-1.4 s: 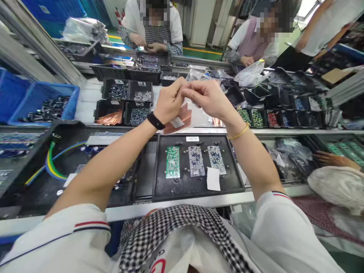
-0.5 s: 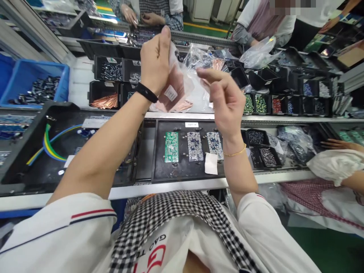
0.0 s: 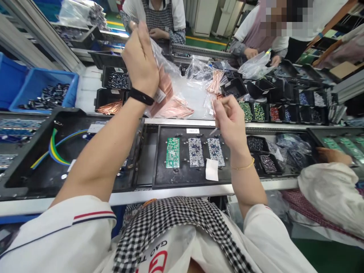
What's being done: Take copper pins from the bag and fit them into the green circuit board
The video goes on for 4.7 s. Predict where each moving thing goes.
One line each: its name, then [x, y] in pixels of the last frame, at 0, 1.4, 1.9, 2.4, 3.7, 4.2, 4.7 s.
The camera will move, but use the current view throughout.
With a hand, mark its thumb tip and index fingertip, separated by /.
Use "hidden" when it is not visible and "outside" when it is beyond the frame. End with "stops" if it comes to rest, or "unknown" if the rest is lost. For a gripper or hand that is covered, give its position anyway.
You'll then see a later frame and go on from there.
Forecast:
clear labelled plastic bag: [159, 82] [145, 97] [164, 100] [164, 102] [286, 233] hidden hidden
bunch of curved copper strips: [160, 91] [146, 100] [165, 102] [165, 106] stops
clear labelled plastic bag: [177, 105] [173, 104] [193, 97] [193, 96] hidden hidden [214, 129]
bunch of flat copper strips: [175, 109] [173, 105] [194, 99] [194, 98] hidden hidden [214, 132]
left hand: [141, 19]/[155, 43] [160, 82]/[154, 83] [175, 99]/[174, 94] [171, 78]/[164, 82] unknown
right hand: [213, 102]/[217, 110] [180, 112]/[176, 100] [192, 104]/[200, 95] [193, 105]/[200, 95] [277, 222]/[281, 223] [244, 198]/[245, 195] [232, 124]/[225, 116]

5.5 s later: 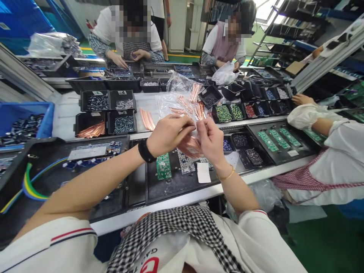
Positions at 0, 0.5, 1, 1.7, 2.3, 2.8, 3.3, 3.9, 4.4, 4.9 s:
clear labelled plastic bag: [191, 140] [189, 113] [200, 120] [159, 100] [163, 109] [175, 105] [192, 98] [264, 176] hidden hidden
bunch of flat copper strips: [191, 144] [187, 119] [197, 122] [162, 102] [166, 117] [164, 116] [167, 119] stops
left hand: [193, 128]/[193, 128] [183, 94]/[181, 99] [174, 118]/[172, 114] [157, 88]/[155, 88] [164, 96]/[163, 93] unknown
right hand: [200, 124]/[197, 130] [195, 105]/[192, 109] [232, 101]/[217, 103] [166, 117]/[167, 119] [174, 124]/[171, 119] [169, 123]/[167, 125] [184, 88]/[191, 76] [265, 168]/[277, 159] unknown

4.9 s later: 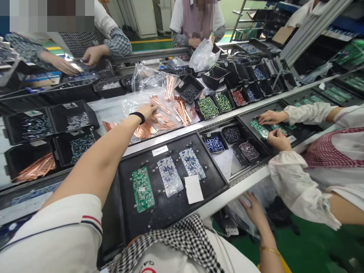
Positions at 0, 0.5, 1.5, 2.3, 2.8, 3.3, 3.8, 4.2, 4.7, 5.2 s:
clear zip bag with white label: [161, 119] [160, 117] [158, 145] [158, 161] [176, 201] [157, 227] outside outside outside [156, 227]
bundle of narrow copper pins: [162, 121] [161, 119] [159, 134] [149, 155] [180, 206] [158, 226] outside outside outside [142, 239]
left hand: [157, 123]/[155, 115] [156, 113]/[157, 115] [158, 141]/[162, 133] [159, 171]/[150, 159] [172, 202]/[172, 200] [162, 223]/[154, 235] outside outside outside outside/[173, 253]
right hand: [242, 198]/[241, 195] [241, 180]/[241, 171] [163, 140]/[162, 121] [182, 147]/[174, 142] [170, 209]/[162, 201] [186, 251]/[173, 241] [203, 258]/[190, 252] [203, 260]/[190, 252] [201, 255]/[189, 254] [181, 212]/[174, 215]

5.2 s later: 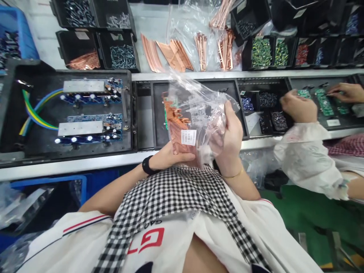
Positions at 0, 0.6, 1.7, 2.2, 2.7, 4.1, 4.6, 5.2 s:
clear zip bag with white label: [195, 121] [188, 152] [213, 131] [189, 29] [182, 32] stops
bundle of narrow copper pins: [179, 129] [188, 144] [224, 119] outside [200, 38] [203, 42] stops
left hand: [197, 162]/[196, 151] [195, 175]/[194, 175] [192, 145]/[177, 155] [203, 54]/[199, 53] unknown
right hand: [228, 106]/[211, 119] [195, 139]/[183, 128] [251, 93]/[239, 98] outside [193, 36]/[208, 13] [238, 104]/[232, 104] [237, 104]/[234, 107] [205, 117]/[203, 115]

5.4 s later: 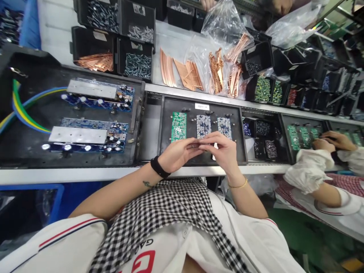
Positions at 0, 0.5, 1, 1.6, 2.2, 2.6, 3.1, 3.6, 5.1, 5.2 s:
left hand: [196, 138]/[202, 141] [190, 142]/[191, 146] [186, 136]/[187, 141] [180, 132]/[183, 138] [175, 132]/[177, 125] [177, 143]/[182, 140] [178, 138]/[179, 143] [179, 141]/[176, 138] [175, 167]/[182, 164] [171, 163]/[181, 162]
right hand: [199, 145]/[199, 143] [186, 144]/[186, 143] [187, 140]/[183, 137] [184, 118]/[182, 119] [180, 131]/[175, 129] [184, 126]/[182, 128] [184, 127]/[181, 128] [180, 143]/[177, 143] [186, 137]/[186, 135] [206, 129]/[205, 126]

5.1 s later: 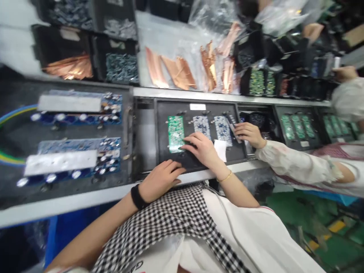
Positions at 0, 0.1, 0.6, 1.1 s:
black connector strip: [232, 124] [232, 124] [226, 115] [177, 146]
left hand: [180, 177]/[186, 172] [175, 173]/[184, 169] [160, 173]/[169, 170] [181, 155]/[178, 148]
right hand: [187, 143]/[187, 140] [207, 132]/[206, 128] [224, 122]/[225, 114] [179, 140]/[169, 142]

